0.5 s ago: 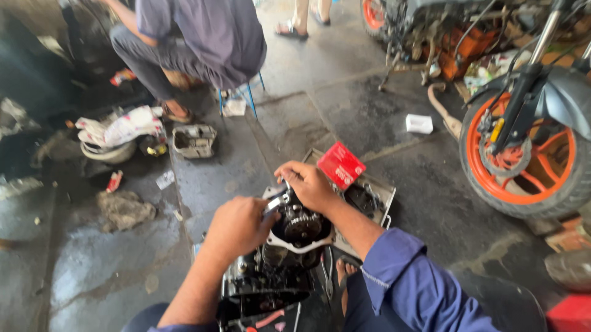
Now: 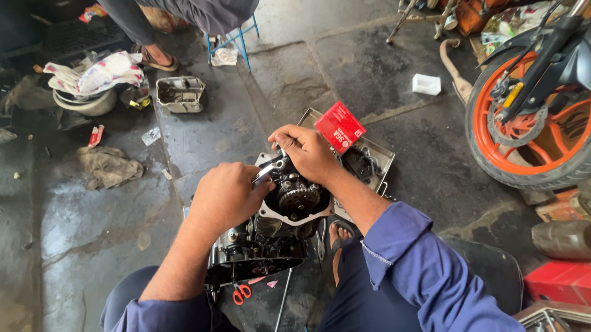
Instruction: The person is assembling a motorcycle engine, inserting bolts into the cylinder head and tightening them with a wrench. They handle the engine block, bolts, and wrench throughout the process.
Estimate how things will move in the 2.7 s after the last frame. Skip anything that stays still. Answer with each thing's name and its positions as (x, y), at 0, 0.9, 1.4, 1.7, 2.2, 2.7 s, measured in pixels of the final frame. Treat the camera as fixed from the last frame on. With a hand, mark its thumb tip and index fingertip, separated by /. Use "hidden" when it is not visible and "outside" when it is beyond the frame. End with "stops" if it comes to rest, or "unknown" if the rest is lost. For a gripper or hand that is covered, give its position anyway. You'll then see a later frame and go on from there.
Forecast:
silver ring wrench: (265, 172) (268, 173) (225, 146) (215, 166) (222, 200) (233, 211)
small silver rod-shaped tool: (282, 151) (282, 153) (282, 149) (293, 141) (293, 136) hidden
left hand: (271, 185)/(258, 185) (269, 186)/(256, 187) (237, 174)/(224, 155) (209, 182)/(211, 164) (217, 213)/(210, 214) (214, 241)/(218, 203)
right hand: (252, 117)/(247, 125) (249, 116)/(245, 123) (255, 119)/(249, 125) (282, 119)/(275, 123) (296, 127)/(299, 125) (277, 183)/(275, 166)

